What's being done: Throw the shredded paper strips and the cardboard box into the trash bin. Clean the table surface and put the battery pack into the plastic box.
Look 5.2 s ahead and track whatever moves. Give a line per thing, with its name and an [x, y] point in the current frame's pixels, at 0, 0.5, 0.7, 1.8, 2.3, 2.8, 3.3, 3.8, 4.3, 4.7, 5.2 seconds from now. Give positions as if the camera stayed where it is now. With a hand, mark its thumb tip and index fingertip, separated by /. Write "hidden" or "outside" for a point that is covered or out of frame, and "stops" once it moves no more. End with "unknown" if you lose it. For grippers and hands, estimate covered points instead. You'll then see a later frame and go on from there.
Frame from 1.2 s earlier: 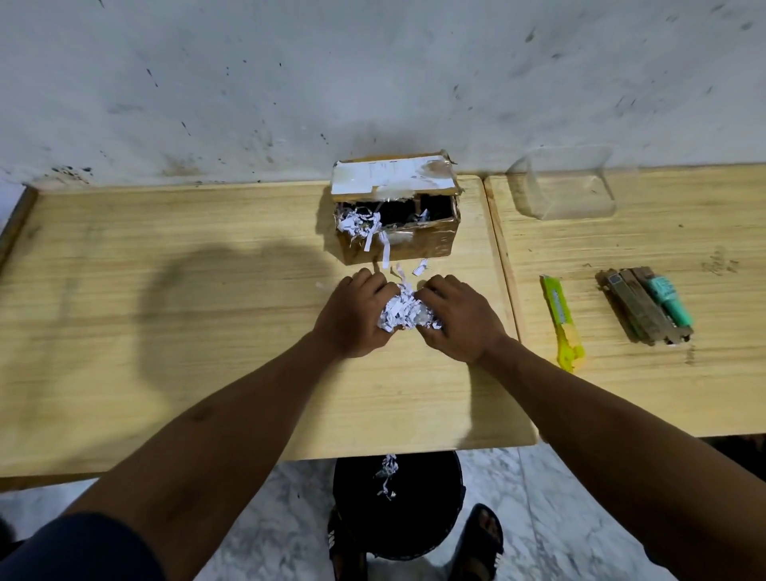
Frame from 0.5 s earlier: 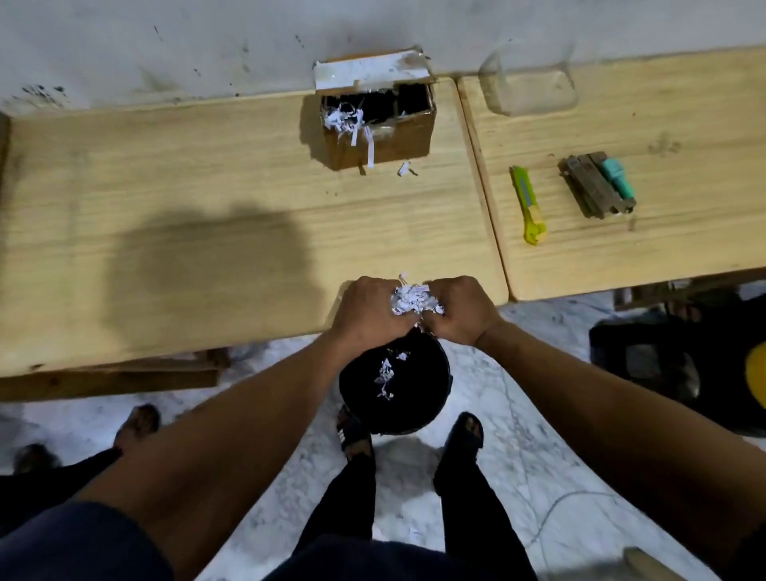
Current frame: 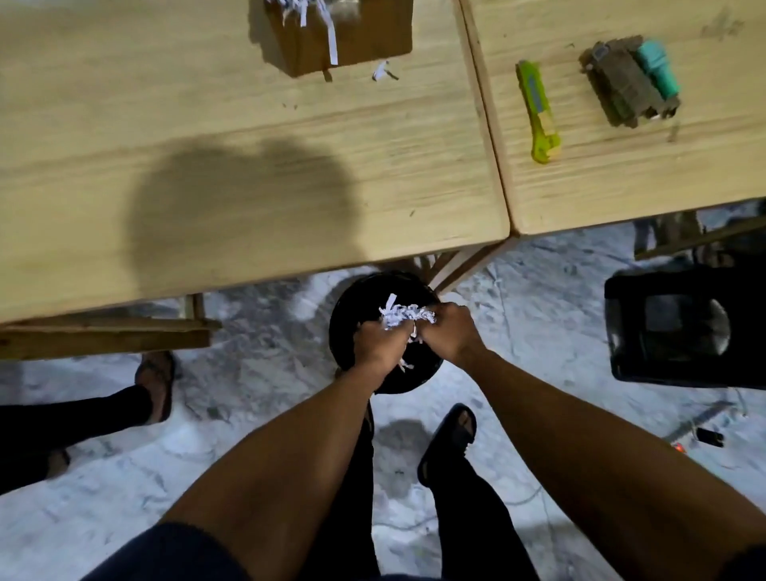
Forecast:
bunch of shredded white paper: [405, 315] [401, 322] [379, 330] stops
cardboard box with white label: [345, 30] [345, 30] [345, 30] [345, 30] [346, 34] [351, 19] [390, 79] [440, 276] [405, 355] [394, 329] [384, 323]
left hand: [413, 321]/[403, 334] [403, 290]/[390, 323] [394, 297]/[386, 325] outside outside outside outside/[305, 21] [401, 254]/[372, 269] [390, 331]/[364, 345] [370, 319]/[357, 328] [404, 278]/[403, 288]
right hand: [421, 326]/[429, 336] [403, 307]/[416, 310] [410, 311]/[417, 319] outside outside outside outside/[427, 7] [497, 267]/[508, 284] [421, 336]/[441, 334] [413, 328]/[429, 325] [404, 230]/[399, 240]

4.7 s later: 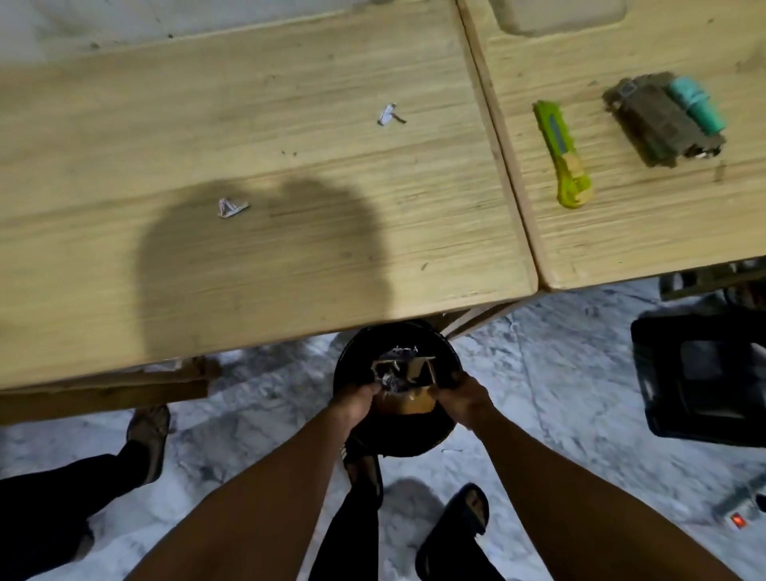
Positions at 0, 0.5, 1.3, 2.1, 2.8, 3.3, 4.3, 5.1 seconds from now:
brown and teal battery pack: [666, 116] [666, 116] [666, 116] [666, 116] [666, 116] [666, 116] [666, 116] [648, 107]
left hand: [378, 378]/[363, 385] [417, 349]/[415, 357] [184, 151]/[160, 119] [185, 149]/[157, 117] [293, 213]/[274, 177] [389, 237]/[364, 184] [367, 202]/[358, 168] [431, 106]/[395, 76]
right hand: [426, 387]/[443, 382] [416, 293]/[410, 305] [382, 117]/[385, 123] [217, 213]/[215, 209] [346, 269]/[328, 266] [409, 396]/[402, 396] [582, 270]/[576, 261] [624, 99]/[664, 72]

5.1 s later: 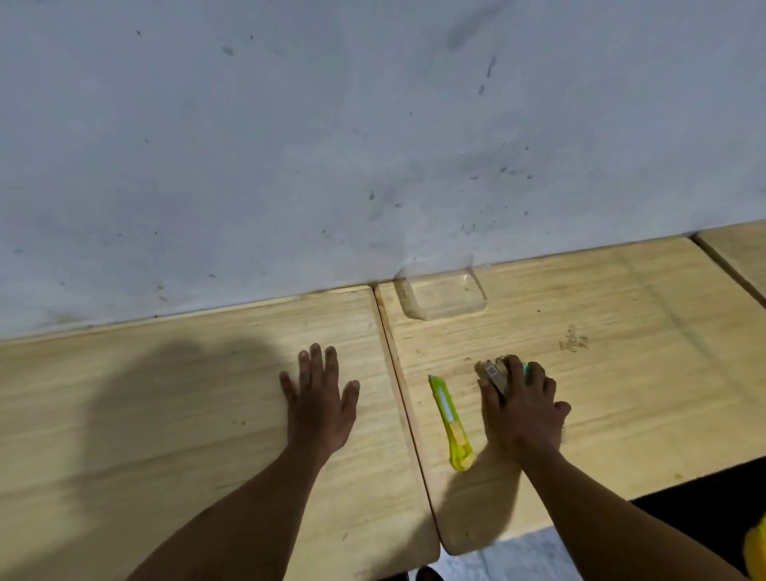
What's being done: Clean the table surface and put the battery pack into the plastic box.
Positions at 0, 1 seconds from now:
brown and teal battery pack: [507, 377] [442, 270]
left hand: [353, 382]/[328, 352] [406, 273]/[392, 264]
right hand: [487, 381]/[511, 360] [438, 281]/[435, 258]

